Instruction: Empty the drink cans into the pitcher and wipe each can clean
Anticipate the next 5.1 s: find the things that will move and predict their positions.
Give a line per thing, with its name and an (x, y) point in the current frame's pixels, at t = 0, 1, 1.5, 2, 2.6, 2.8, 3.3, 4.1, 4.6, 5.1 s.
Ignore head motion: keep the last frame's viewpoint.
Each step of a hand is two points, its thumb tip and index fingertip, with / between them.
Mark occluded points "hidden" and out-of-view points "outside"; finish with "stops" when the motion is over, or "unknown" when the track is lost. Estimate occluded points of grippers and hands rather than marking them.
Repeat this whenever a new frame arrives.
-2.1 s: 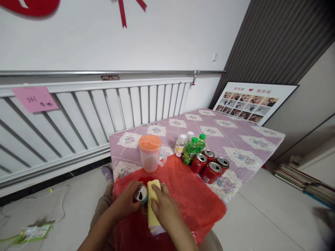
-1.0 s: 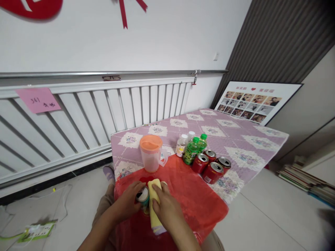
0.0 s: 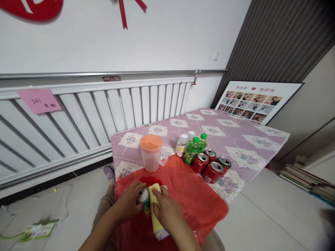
folded yellow cloth: (157, 211) (158, 212) (157, 210) (155, 201) (156, 205) (157, 212) (157, 217) stops
left hand: (139, 203)/(147, 185) (141, 201)/(144, 182) (136, 202)/(145, 182) (140, 203)/(143, 183) (138, 203)/(142, 182) (138, 203)/(142, 182) (141, 201)/(144, 183) (139, 200)/(144, 180) (140, 200)/(144, 179) (135, 200)/(147, 180)
right hand: (157, 205)/(152, 190) (158, 205)/(152, 191) (157, 204)/(152, 191) (157, 198)/(150, 183) (156, 200)/(151, 186) (157, 206)/(151, 192) (157, 211)/(152, 196) stops

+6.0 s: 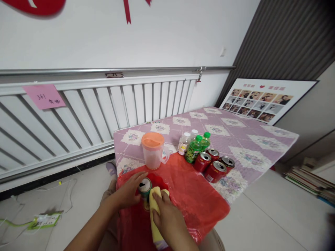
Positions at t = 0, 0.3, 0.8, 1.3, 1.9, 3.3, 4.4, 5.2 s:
folded yellow cloth: (157, 217) (157, 216) (155, 217) (157, 217) (155, 218) (154, 214) (154, 214) (159, 204)
left hand: (136, 196)/(148, 174) (136, 193)/(151, 178) (143, 192)/(147, 175) (135, 194)/(149, 176) (143, 194)/(147, 176) (144, 193)/(145, 178) (143, 194)/(144, 173) (137, 195)/(143, 173)
right hand: (158, 210)/(153, 194) (158, 210)/(153, 193) (157, 211)/(151, 194) (158, 211)/(152, 194) (157, 213)/(151, 195) (157, 213)/(151, 194) (158, 213)/(152, 195) (160, 197)/(159, 183)

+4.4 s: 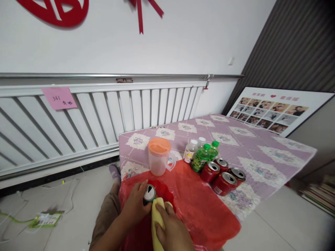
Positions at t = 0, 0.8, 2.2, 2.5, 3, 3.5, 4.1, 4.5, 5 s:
folded yellow cloth: (159, 225) (163, 215) (160, 218) (159, 219) (158, 221) stops
left hand: (147, 202)/(149, 180) (141, 203)/(148, 179) (141, 205)/(151, 184) (145, 204)/(149, 184) (148, 204)/(148, 187) (140, 205)/(152, 187) (147, 205)/(147, 185) (143, 207)/(149, 183) (146, 205)/(149, 185)
right hand: (162, 225)/(157, 204) (166, 207)/(164, 192) (162, 212)/(160, 195) stops

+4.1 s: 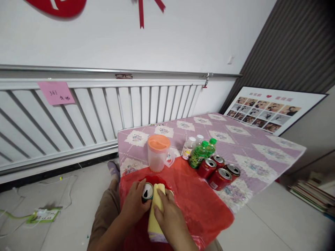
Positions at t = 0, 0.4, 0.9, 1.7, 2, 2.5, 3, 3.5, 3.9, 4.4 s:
folded yellow cloth: (157, 213) (157, 214) (157, 215) (158, 215) (158, 214) (159, 215) (156, 215) (156, 214) (162, 214) (193, 216)
right hand: (159, 205)/(158, 190) (159, 205)/(158, 191) (159, 205)/(159, 191) (160, 207)/(158, 192) (160, 206)/(159, 190) (160, 206)/(159, 191) (158, 206)/(158, 192) (159, 206)/(159, 191) (165, 207)/(165, 191) (193, 213)/(189, 191)

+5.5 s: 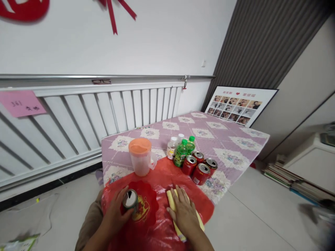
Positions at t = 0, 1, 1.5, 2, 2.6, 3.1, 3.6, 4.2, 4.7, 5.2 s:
teal drink can: (130, 202) (131, 201) (128, 204) (144, 197) (180, 172) (179, 171) stops
folded yellow cloth: (183, 213) (183, 212) (180, 205) stops
left hand: (128, 207)/(128, 188) (131, 207)/(126, 186) (127, 207)/(125, 189) (144, 199)/(137, 179) (182, 175)/(177, 159) unknown
right hand: (171, 207)/(171, 190) (172, 207)/(171, 189) (177, 196)/(175, 183) (188, 186)/(184, 183) (200, 189)/(194, 188) (197, 191)/(192, 190) (195, 189)/(190, 187) (192, 186)/(187, 185) stops

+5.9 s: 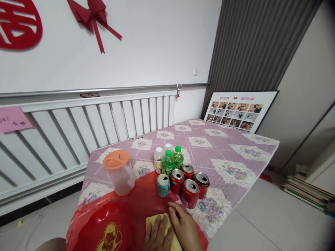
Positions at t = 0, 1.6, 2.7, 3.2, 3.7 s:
folded yellow cloth: (161, 234) outside outside stops
left hand: (170, 243)/(172, 227) (125, 233)/(136, 211) (76, 194)/(77, 168) (88, 210)/(87, 185) (74, 215)/(79, 202)
right hand: (171, 207)/(167, 203) (163, 219)/(167, 205) (136, 193)/(133, 167) (135, 215)/(135, 189) (147, 239)/(149, 214)

